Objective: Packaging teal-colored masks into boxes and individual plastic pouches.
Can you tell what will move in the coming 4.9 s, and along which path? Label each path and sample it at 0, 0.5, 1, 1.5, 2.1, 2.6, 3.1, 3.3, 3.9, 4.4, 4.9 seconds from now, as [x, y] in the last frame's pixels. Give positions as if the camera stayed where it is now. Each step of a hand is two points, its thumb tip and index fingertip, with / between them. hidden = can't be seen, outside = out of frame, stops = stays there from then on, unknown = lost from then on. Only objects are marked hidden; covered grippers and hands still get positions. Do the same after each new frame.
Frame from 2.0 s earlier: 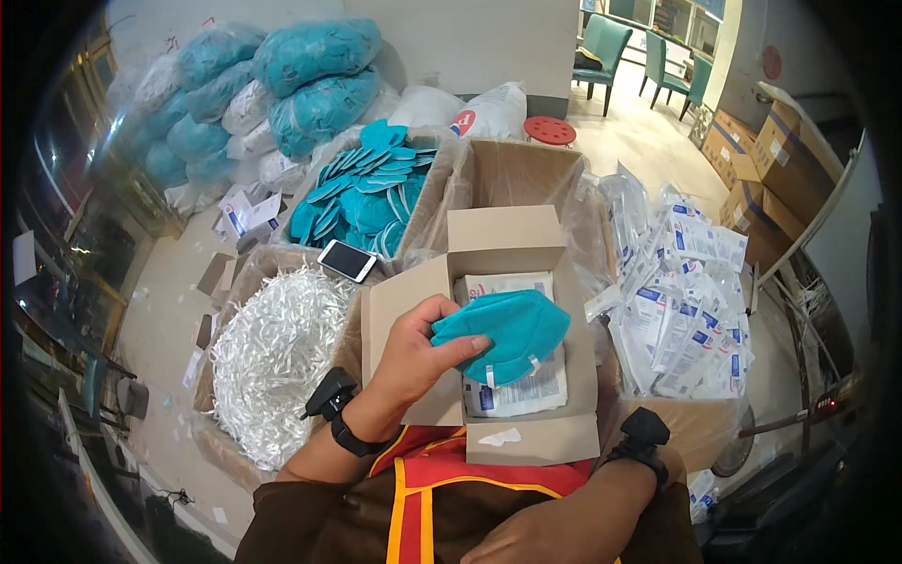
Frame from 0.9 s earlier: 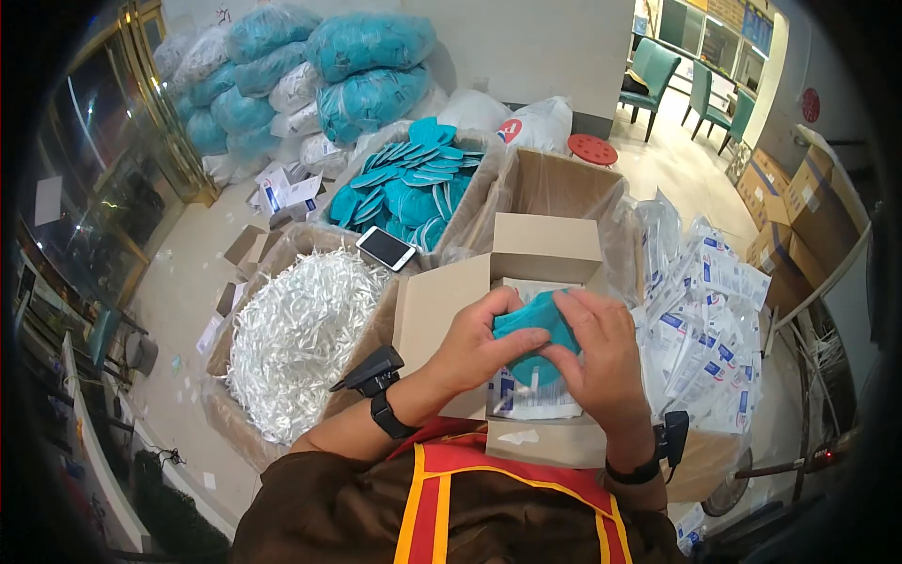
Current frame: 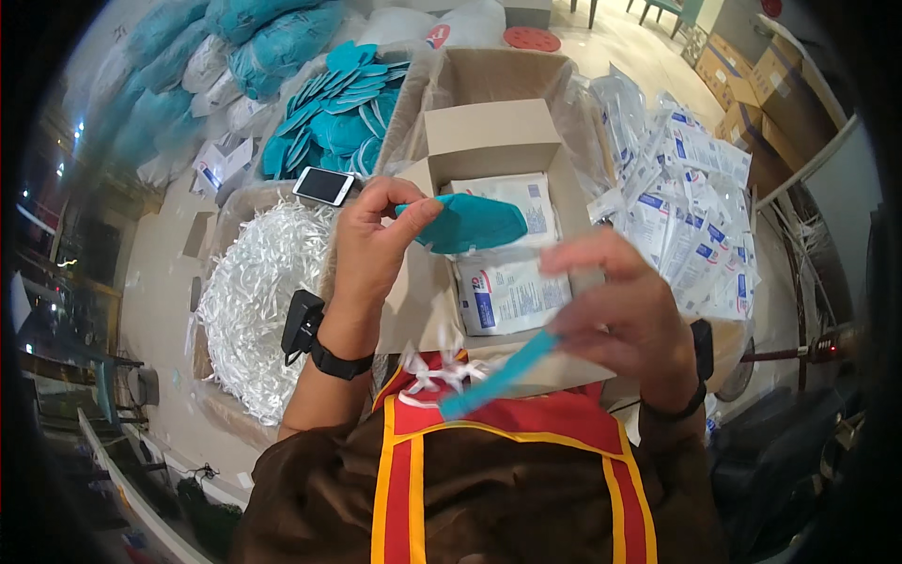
folded teal masks: [469, 223] [453, 273] [309, 285] [416, 327] [473, 320] [423, 266] [447, 321] [452, 324] [449, 326] [453, 337] [447, 333]
white printed mask pouch: [514, 293] [516, 297] [516, 298] [513, 287] [533, 294] [485, 410] [540, 305] [540, 302] [548, 296] [555, 289] [503, 298]
left hand: [435, 206]/[423, 205] [377, 181]/[407, 206] [246, 196]/[257, 223] [447, 263]/[439, 223] [503, 254]/[489, 258] [415, 182]/[409, 198] [484, 246]/[486, 246] [499, 262]/[496, 254] [480, 237]/[483, 244] [497, 276]/[492, 272] [479, 248]/[476, 249]
right hand: [558, 337]/[572, 326] [485, 270]/[489, 257] [502, 277]/[499, 260] [522, 271]/[521, 260] [523, 270]/[526, 254] [504, 475]/[505, 466] [520, 265]/[522, 254] [517, 266]/[518, 252] [550, 258]/[547, 246] [556, 241]/[556, 235] [532, 299]/[529, 290]

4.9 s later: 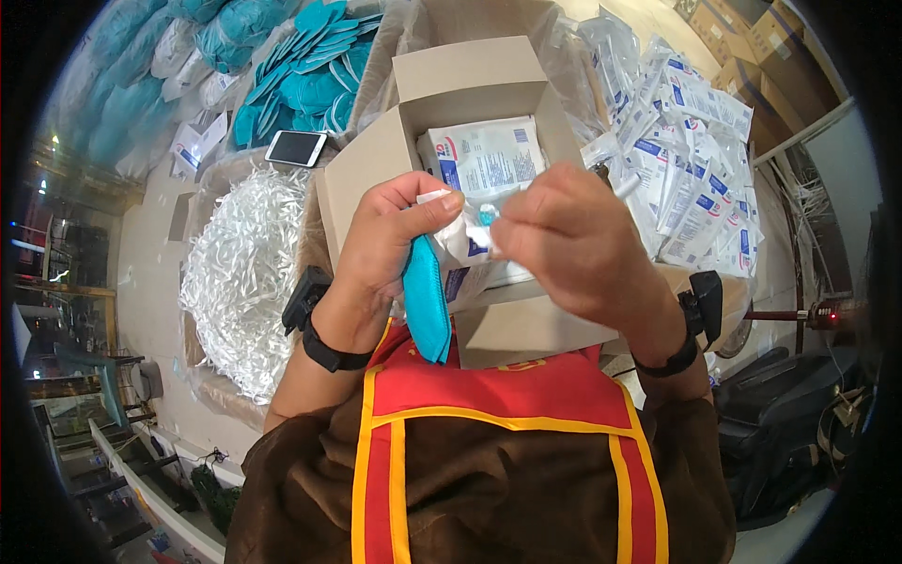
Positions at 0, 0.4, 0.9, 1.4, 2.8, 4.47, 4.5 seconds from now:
folded teal masks: [426, 296] [414, 273] [413, 273] [449, 291] [444, 322] [386, 308] [392, 306]
white printed mask pouch: [486, 254] [532, 276] [506, 231] [495, 244] [554, 232] [706, 154] [713, 150]
white printed mask pouch: hidden hidden hidden hidden [425, 171] [494, 212] [501, 208]
left hand: [456, 198]/[454, 199] [441, 185]/[440, 189] [446, 189]/[451, 186] [469, 188]/[469, 196] [472, 255]/[489, 184] [390, 228]/[394, 191] [401, 229]/[405, 190]
right hand: [519, 254]/[515, 244] [515, 410]/[503, 405] [527, 249]/[526, 209] [501, 228]/[509, 218] [507, 282]/[496, 275] [735, 198]/[732, 202] [739, 187]/[736, 191]

